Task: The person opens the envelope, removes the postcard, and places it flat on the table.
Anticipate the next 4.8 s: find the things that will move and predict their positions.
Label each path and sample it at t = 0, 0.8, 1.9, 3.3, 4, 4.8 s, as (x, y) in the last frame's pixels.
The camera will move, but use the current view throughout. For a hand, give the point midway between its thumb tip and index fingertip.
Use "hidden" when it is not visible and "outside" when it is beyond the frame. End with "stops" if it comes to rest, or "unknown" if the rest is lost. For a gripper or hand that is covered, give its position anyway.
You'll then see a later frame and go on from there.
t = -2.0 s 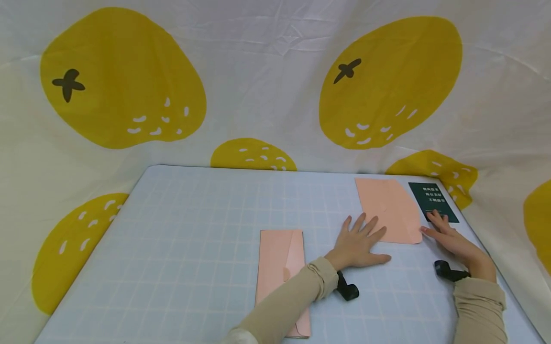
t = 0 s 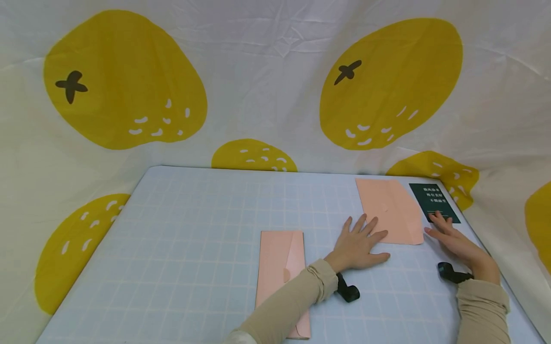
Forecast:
right hand: (431, 221) (432, 221) (368, 224) (292, 293) stops

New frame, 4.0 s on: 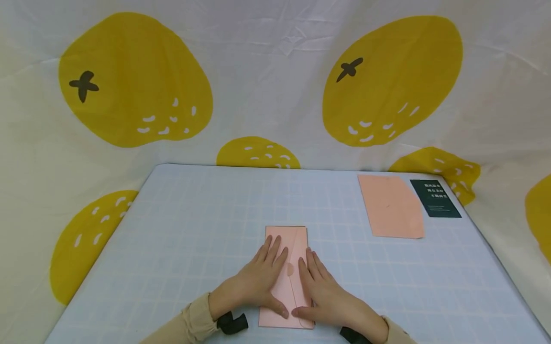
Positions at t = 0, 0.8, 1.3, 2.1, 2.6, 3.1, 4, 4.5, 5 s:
right hand: (295, 287) (295, 286) (296, 286) (297, 284) (307, 278) (318, 280) (316, 288) unknown

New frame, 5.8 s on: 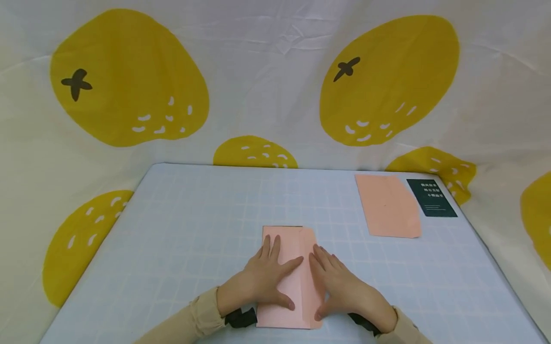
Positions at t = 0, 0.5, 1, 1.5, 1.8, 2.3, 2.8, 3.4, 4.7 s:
left hand: (299, 285) (303, 279) (306, 276) (306, 270) (305, 268) (304, 269) (306, 269) (306, 270) (300, 265)

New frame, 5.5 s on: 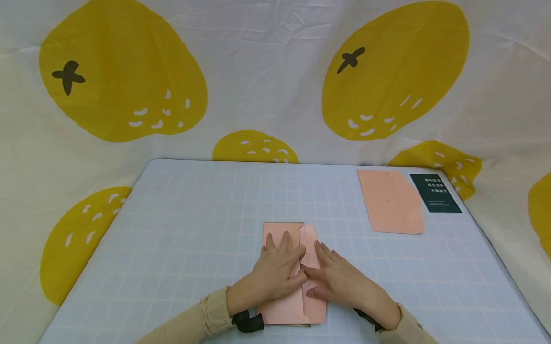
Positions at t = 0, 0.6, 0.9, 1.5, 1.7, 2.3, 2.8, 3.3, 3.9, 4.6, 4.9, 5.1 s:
dark green postcard: hidden (304, 272) (305, 273) (305, 273) (305, 273) (307, 275) (309, 276) (311, 276) (311, 276) (312, 277) (318, 276) (323, 276)
right hand: (304, 282) (306, 278) (307, 278) (306, 276) (305, 280) (307, 279) (312, 271) (321, 250) (318, 266) (324, 271) (333, 270) (339, 270)

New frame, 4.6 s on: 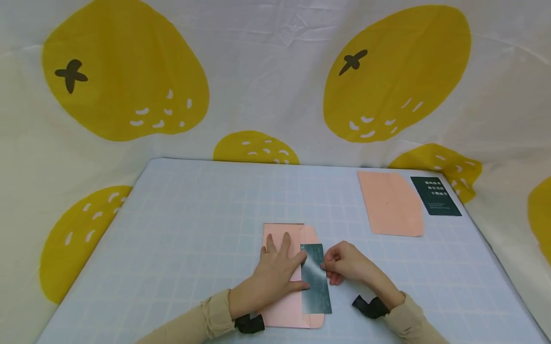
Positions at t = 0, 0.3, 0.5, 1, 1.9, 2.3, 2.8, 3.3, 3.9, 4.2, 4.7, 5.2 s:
pink envelope: (289, 275) (289, 275) (289, 275) (290, 275) (290, 276) (290, 276) (296, 280) (314, 289) (341, 297) (351, 298) stops
dark green postcard: (312, 278) (317, 278) (323, 277) (349, 275) (356, 276) (355, 277) (358, 277) (374, 281) (406, 289) (425, 292) (447, 290) (458, 289)
left hand: (304, 275) (305, 276) (305, 276) (306, 274) (305, 274) (292, 288) (297, 294) (319, 306) (348, 315) (365, 318) (366, 322) (353, 322)
right hand: (324, 273) (332, 272) (339, 272) (364, 271) (352, 261) (335, 276) (340, 278) (358, 282) (391, 291) (411, 292) (434, 289) (444, 290)

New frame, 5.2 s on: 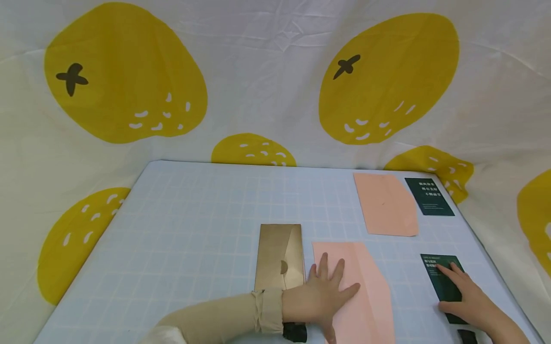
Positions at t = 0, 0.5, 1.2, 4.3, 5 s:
pink envelope: (350, 296) (358, 298) (365, 298) (415, 294) (416, 293)
left hand: (349, 320) (364, 326) (358, 322) (419, 311) (421, 310)

